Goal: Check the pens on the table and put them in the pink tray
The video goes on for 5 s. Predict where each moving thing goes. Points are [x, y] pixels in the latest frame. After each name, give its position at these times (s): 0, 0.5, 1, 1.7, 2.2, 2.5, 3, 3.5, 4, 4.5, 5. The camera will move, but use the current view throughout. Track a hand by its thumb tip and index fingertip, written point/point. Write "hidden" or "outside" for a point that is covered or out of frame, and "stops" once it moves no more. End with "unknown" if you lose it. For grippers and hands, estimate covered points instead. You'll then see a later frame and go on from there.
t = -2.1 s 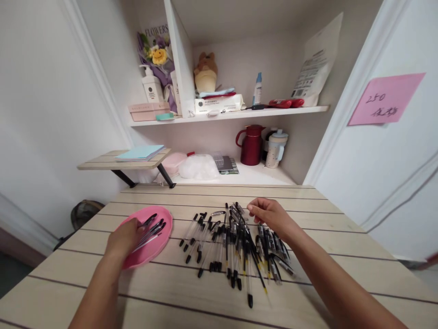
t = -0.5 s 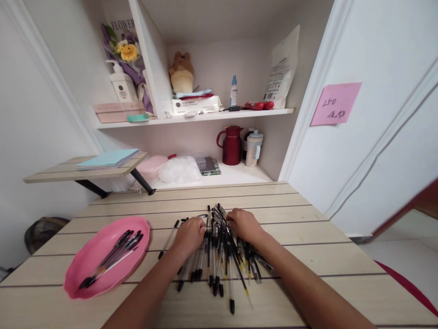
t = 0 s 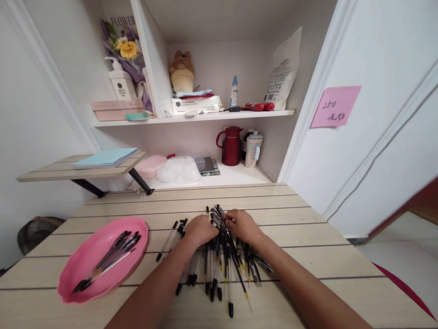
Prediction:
clear pen with black grip: hidden hidden [186, 246] [186, 230] [183, 223] [190, 225] [198, 222] [201, 224] [206, 226] [210, 231] [210, 230]
thin black ink refill: hidden hidden hidden hidden hidden hidden hidden [222, 220] [233, 197] stops
left hand: [214, 231]/[210, 234] [206, 229]/[202, 233] [205, 228]/[202, 233] [188, 210]/[190, 204] [186, 207]/[188, 201] [194, 212]/[197, 207] [203, 215]/[205, 208] [206, 218]/[208, 209] [212, 221]/[215, 215] [216, 226]/[221, 218] [217, 226]/[220, 219]
right hand: [229, 222]/[224, 223] [228, 221]/[224, 223] [225, 219]/[221, 222] [211, 220]/[211, 222] [210, 219]/[207, 219] [238, 213]/[238, 214] [221, 218]/[227, 221] [220, 222]/[223, 223] [240, 185]/[241, 192] [242, 185]/[242, 191] [239, 186]/[239, 193]

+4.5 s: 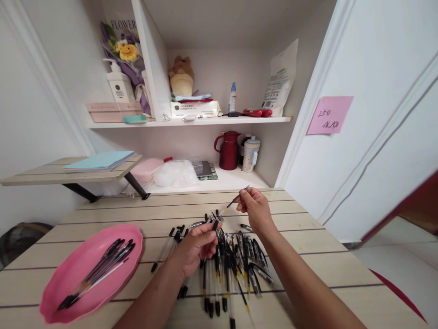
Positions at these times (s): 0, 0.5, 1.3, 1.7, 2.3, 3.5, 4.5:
thin black ink refill: [233, 201] [231, 203] [220, 213] hidden hidden hidden hidden
left hand: [216, 234]/[220, 225] [216, 234]/[219, 226] [218, 233]/[221, 227] [215, 229]/[219, 222] [210, 227]/[214, 219] [215, 228]/[219, 223] [213, 227]/[218, 225]
right hand: [242, 191]/[242, 197] [239, 192]/[239, 199] [219, 209]/[225, 215] [219, 207]/[219, 210] [222, 209]/[222, 212] [223, 204]/[222, 203] [216, 214]/[212, 212]

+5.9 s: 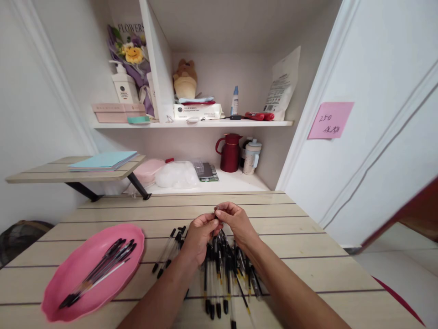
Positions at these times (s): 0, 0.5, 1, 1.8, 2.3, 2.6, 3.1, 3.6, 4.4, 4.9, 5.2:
clear pen with black grip: [210, 230] [213, 221] [208, 222] [207, 221] [206, 222] [207, 221] [215, 224] [217, 223] [219, 222] [169, 206] [111, 245]
clear and black pen cap: hidden hidden hidden hidden hidden [225, 215] [233, 195] [228, 201] [226, 202] [182, 198] [125, 234]
left hand: [219, 221]/[218, 217] [224, 219]/[218, 214] [216, 213]/[212, 212] [213, 211]/[213, 208] [212, 211]/[212, 208] [212, 213]/[215, 210] [221, 220]/[221, 220] [223, 225]/[224, 221] [224, 221]/[226, 219] [171, 211]/[174, 203] [104, 249]/[112, 250]
right hand: [218, 213]/[217, 210] [223, 208]/[221, 206] [228, 207]/[226, 207] [227, 238]/[227, 238] [227, 217]/[227, 220] [226, 219]/[224, 216] [231, 200]/[231, 194] [227, 202]/[225, 203] [223, 204]/[226, 211] [241, 203]/[242, 208] [238, 213]/[237, 216]

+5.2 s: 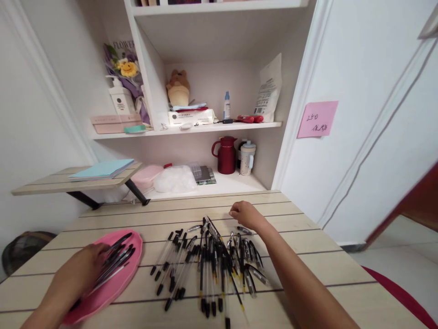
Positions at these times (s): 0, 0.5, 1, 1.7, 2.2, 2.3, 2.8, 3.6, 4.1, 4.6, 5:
clear pen with black grip: [111, 249] [109, 260] hidden hidden hidden hidden hidden hidden hidden hidden hidden
clear pen with black grip: hidden hidden hidden hidden hidden hidden [182, 262] [202, 239] [204, 239] stops
thin black ink refill: hidden hidden hidden hidden hidden hidden [219, 232] [217, 207] [221, 199] [221, 199] [216, 201]
left hand: [104, 254]/[112, 254] [170, 231]/[175, 227] [192, 230]/[196, 229] [200, 228]/[199, 230] [199, 235]/[196, 239] [202, 246]/[196, 250] [190, 263]/[187, 262] [206, 234]/[208, 237] [208, 240]/[213, 241] [207, 241]/[213, 241] [208, 236]/[213, 233]
right hand: [232, 214]/[232, 217] [221, 227]/[220, 227] [219, 229]/[219, 228] [224, 222]/[225, 223] [221, 231]/[221, 229] [222, 231]/[222, 228] [222, 229]/[221, 226] [216, 210]/[214, 210] [221, 201]/[221, 199] [221, 202]/[220, 199] [213, 209]/[214, 207]

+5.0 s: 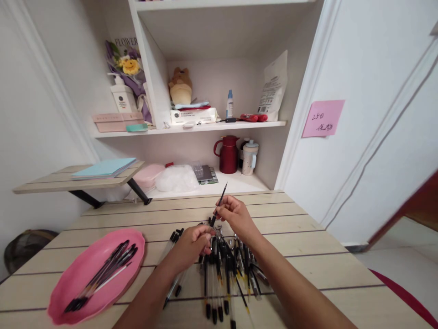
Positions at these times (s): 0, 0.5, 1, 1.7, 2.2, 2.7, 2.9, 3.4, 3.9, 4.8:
clear pen with black grip: [208, 237] [207, 236] [200, 224] [211, 234] [214, 235] [213, 234] [212, 234] [211, 234] stops
thin black ink refill: [220, 201] [212, 216] hidden hidden hidden hidden hidden hidden hidden hidden
left hand: [212, 237]/[217, 233] [211, 235]/[217, 233] [203, 222]/[204, 219] [215, 234]/[219, 231] [217, 238]/[222, 234] [216, 237]/[221, 233] [215, 235]/[219, 231] stops
right hand: [217, 209]/[218, 207] [221, 203]/[218, 203] [235, 235]/[231, 234] [222, 209]/[219, 207] [218, 209]/[217, 207] [217, 212]/[215, 209] [217, 212]/[214, 207] [216, 212]/[214, 212] [215, 216]/[216, 214] [214, 216]/[215, 214]

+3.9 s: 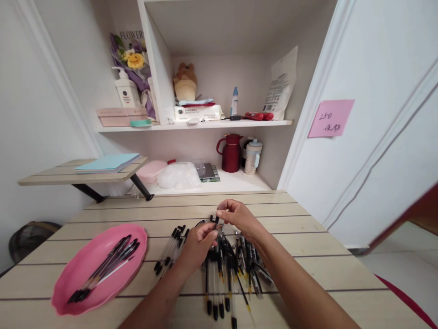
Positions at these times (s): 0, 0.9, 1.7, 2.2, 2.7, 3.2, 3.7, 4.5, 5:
clear pen with black grip: [212, 234] [211, 234] [210, 232] [192, 227] [192, 227] [200, 230] [208, 232] [213, 232] [207, 234]
clear and black pen cap: hidden hidden hidden hidden [223, 226] [222, 224] [225, 206] [226, 211] [215, 215]
left hand: [217, 233]/[220, 228] [217, 233]/[219, 230] [215, 232]/[216, 228] [196, 220]/[198, 219] [197, 222]/[199, 220] [204, 225]/[208, 223] [211, 230]/[216, 232] [214, 234]/[219, 234] [211, 230]/[218, 230]
right hand: [218, 214]/[219, 212] [217, 214]/[218, 212] [218, 211]/[217, 210] [224, 226]/[216, 226] [229, 223]/[221, 223] [227, 227]/[222, 226] [228, 206]/[225, 204] [224, 212]/[220, 205] [217, 214]/[213, 211]

